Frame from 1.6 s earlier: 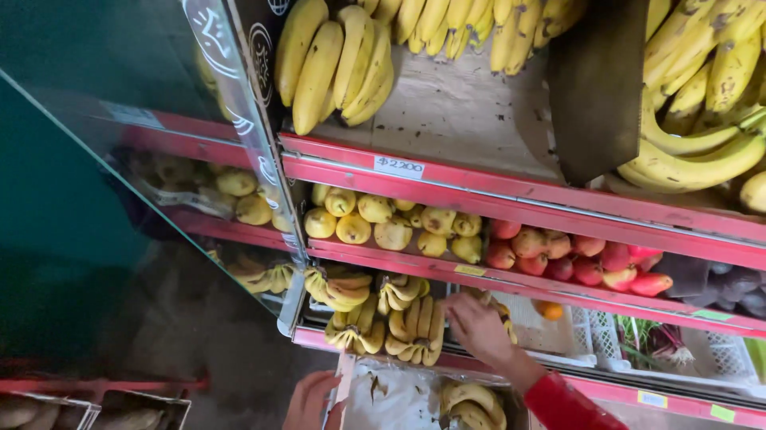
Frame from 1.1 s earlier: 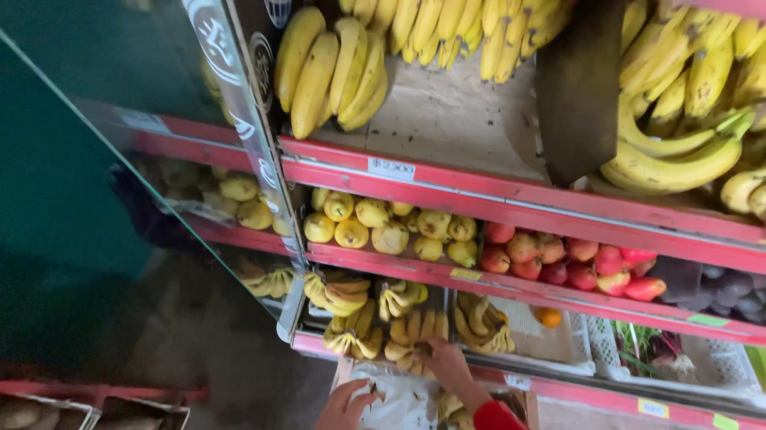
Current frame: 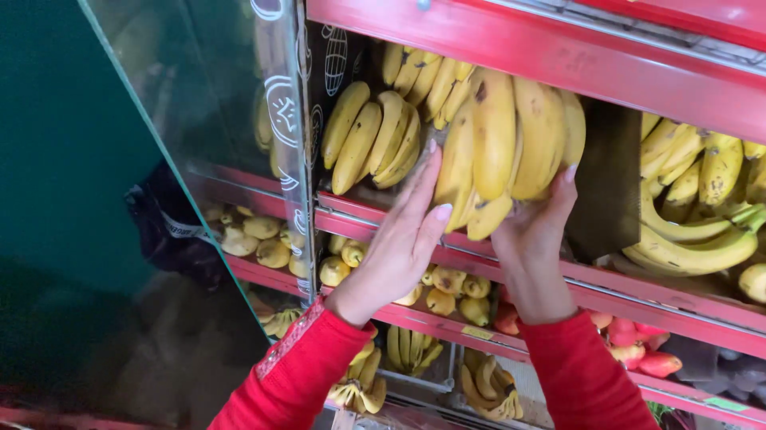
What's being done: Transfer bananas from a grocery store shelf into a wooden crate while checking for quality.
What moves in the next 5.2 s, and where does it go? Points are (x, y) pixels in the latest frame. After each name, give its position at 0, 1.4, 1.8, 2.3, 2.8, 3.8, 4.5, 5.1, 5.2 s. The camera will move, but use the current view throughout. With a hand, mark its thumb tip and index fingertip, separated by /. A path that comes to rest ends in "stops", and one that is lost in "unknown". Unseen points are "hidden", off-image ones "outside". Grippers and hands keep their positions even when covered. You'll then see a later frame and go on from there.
fan-shaped bunch of short bananas: (360, 382) (360, 382) (355, 370) (370, 372) (406, 417) hidden hidden hidden hidden
left hand: (437, 204)/(432, 149) (399, 209)/(400, 176) (329, 407)/(334, 383) (342, 427)/(336, 384) outside/(375, 376) (458, 224)/(450, 170) (435, 238)/(433, 189) (332, 426)/(340, 405) (334, 429)/(341, 409)
right hand: (573, 165)/(538, 132) (406, 125)/(417, 87) (376, 377)/(380, 366) (376, 372)/(382, 368) (458, 385)/(433, 367) (569, 58)/(571, 36) (506, 39)/(523, 24) (357, 337)/(371, 321) (358, 336)/(369, 325)

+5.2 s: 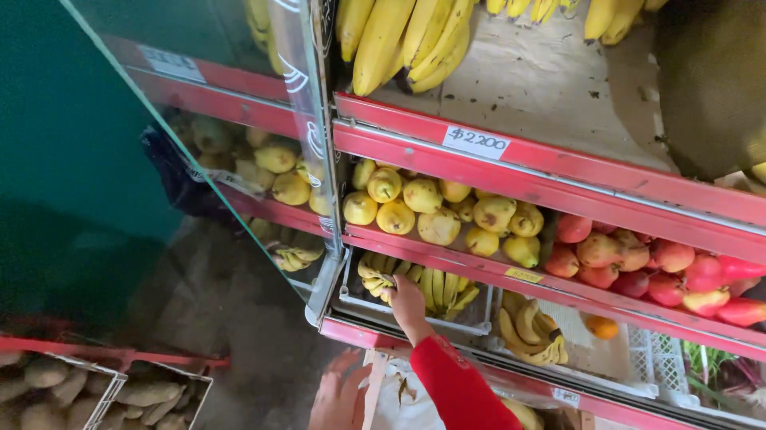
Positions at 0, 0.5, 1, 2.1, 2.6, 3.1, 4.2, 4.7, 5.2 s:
yellow banana bunch with dark tips: (381, 276) (394, 361) (434, 373) hidden hidden hidden hidden hidden hidden
large golden banana bunch: (531, 331) (531, 331) (531, 331) (531, 331) (531, 331) (531, 331) hidden hidden (687, 243)
left hand: (361, 387)/(367, 367) (355, 352)/(352, 323) (391, 416)/(386, 351) unknown
right hand: (381, 289)/(393, 277) (422, 356)/(422, 340) (484, 425)/(498, 335) outside outside (525, 280)/(532, 254) unknown

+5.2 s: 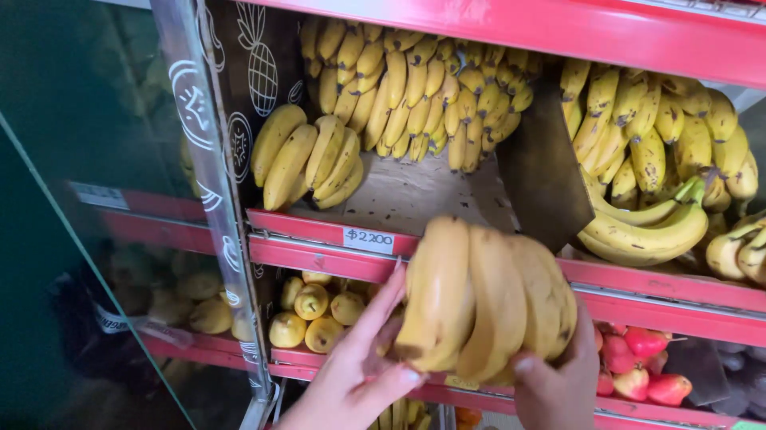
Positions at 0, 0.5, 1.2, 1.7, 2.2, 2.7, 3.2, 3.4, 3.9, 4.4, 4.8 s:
large golden banana bunch: (488, 301) (432, 149) (367, 143) (380, 170) stops
small greenish-yellow banana bunch: (402, 417) (402, 417) (402, 417) (402, 417) (402, 417) (382, 363) (376, 372) (391, 428) (451, 322) (442, 158) (435, 160)
left hand: outside/(393, 343) (392, 176)/(366, 134) (339, 197)/(331, 152) outside outside outside outside outside/(359, 402) (451, 358)/(418, 296) (422, 223)/(407, 186) (413, 260)/(407, 225)
right hand: (520, 348)/(542, 277) (496, 128)/(474, 119) (374, 170)/(426, 132) (429, 410)/(440, 378) (404, 415)/(403, 411) (391, 395)/(380, 396) (394, 395)/(384, 376) (418, 427)/(402, 406) (454, 396)/(496, 308) (439, 184)/(468, 177) (427, 204)/(470, 174)

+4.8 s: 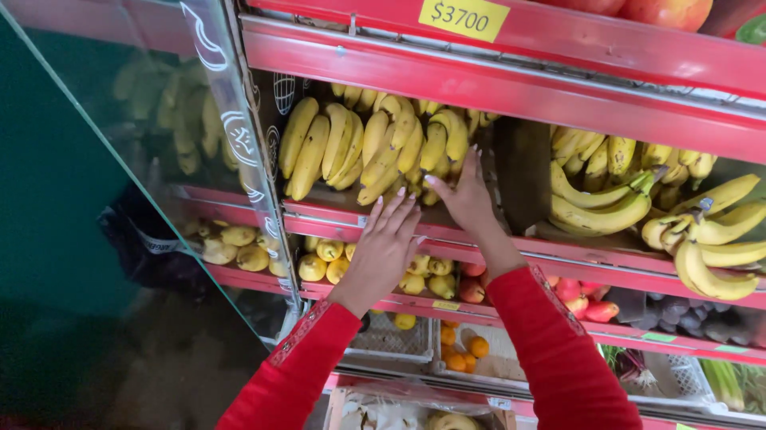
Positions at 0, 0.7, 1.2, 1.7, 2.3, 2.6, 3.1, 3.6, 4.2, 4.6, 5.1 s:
small greenish-yellow banana bunch: (442, 146) hidden hidden hidden (445, 161) (445, 161) (445, 161) (445, 161) (445, 145) (443, 138) (414, 150)
bunch of long curved bananas: (452, 422) (452, 422) (456, 401) (453, 397) outside (438, 379) (505, 187) (487, 170) (476, 170) (468, 170) (457, 156)
left hand: (420, 239)/(416, 209) (418, 404)/(418, 389) (429, 403)/(424, 403) (446, 401)/(436, 407) outside (397, 400)/(431, 363) (495, 216)/(467, 165) (470, 204)/(462, 165) (448, 185)/(452, 157) (435, 182)/(451, 155) (387, 362)/(400, 346)
right hand: (433, 178)/(473, 148) (454, 388)/(457, 386) (441, 421)/(441, 397) (440, 406)/(445, 396) (469, 422)/(455, 425) (515, 404)/(502, 336) (530, 215)/(552, 189) (491, 157)/(517, 128) (482, 146)/(503, 111) (464, 141)/(513, 106) (444, 365)/(443, 355)

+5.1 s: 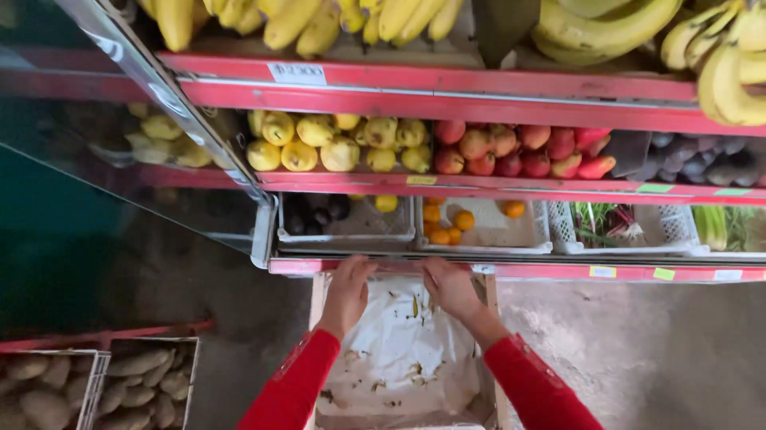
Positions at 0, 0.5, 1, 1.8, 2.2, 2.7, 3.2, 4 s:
stained white packing paper: (401, 346) (390, 324) (394, 305) (384, 221) (397, 224) stops
wide bunch of pale yellow bananas: hidden hidden hidden (385, 295) (385, 295) (380, 298) (379, 306) (403, 339)
left hand: (361, 282)/(373, 265) (353, 342)/(320, 329) (360, 336)/(349, 337) (351, 255)/(351, 250) (353, 320)/(341, 308) (372, 288)/(354, 283) (360, 318)/(351, 305) (397, 311)/(392, 299)
right hand: (424, 276)/(423, 266) (422, 356)/(447, 311) (445, 330)/(442, 303) (419, 211)/(443, 189) (414, 294)/(416, 291) (380, 288)/(407, 271) (388, 309)/(412, 286) (398, 382)/(406, 361)

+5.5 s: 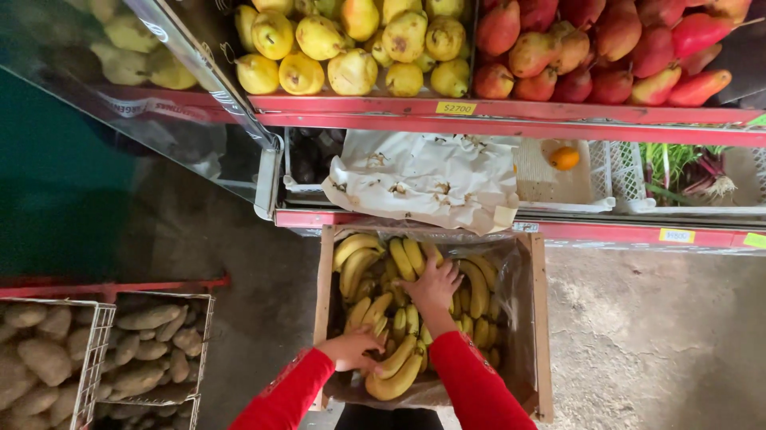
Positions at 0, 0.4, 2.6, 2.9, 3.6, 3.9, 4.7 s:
bright yellow banana bunch: (414, 257) (419, 264) outside outside outside outside hidden
wide bunch of pale yellow bananas: (385, 350) (388, 351) (341, 332) (279, 318) (299, 180) outside hidden
left hand: (379, 371)/(381, 350) (389, 376)/(383, 354) (321, 330)/(333, 331) (295, 225)/(343, 239) (299, 223)/(304, 163) outside (321, 170)/(310, 143)
right hand: (397, 283)/(432, 246) (416, 281)/(438, 249) (200, 31)/outside (395, 366)/(363, 237) (375, 231)/(479, 119) outside (367, 44)/outside

